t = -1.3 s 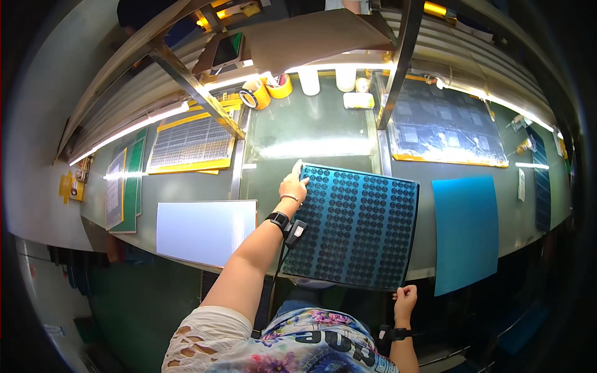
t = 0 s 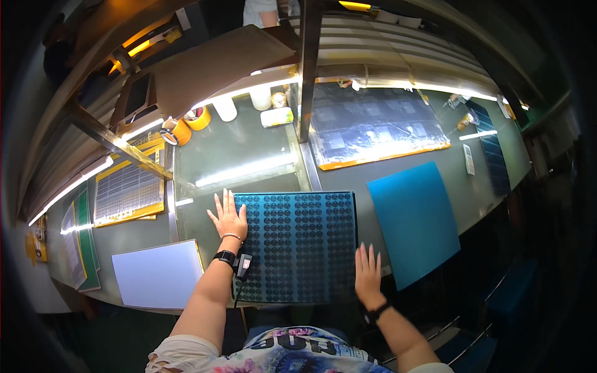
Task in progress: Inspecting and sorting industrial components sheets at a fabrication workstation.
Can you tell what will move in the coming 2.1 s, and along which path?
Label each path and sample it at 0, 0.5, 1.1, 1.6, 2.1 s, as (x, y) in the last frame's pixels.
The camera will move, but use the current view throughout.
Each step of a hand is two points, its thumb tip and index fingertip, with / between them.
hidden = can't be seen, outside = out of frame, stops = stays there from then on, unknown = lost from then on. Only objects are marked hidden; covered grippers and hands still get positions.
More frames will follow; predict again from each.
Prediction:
dark teal panel with circle-patterned film: (296, 245) (294, 244) (375, 187) (468, 84) (431, 4)
left hand: (243, 207)/(230, 193) (252, 302)/(233, 285) (248, 272)/(259, 268) (326, 219)/(340, 200) (261, 287)/(264, 275)
right hand: (362, 268)/(361, 251) (358, 280)/(352, 282) (431, 276)/(425, 261) (487, 204)/(477, 181) (461, 47)/(454, 47)

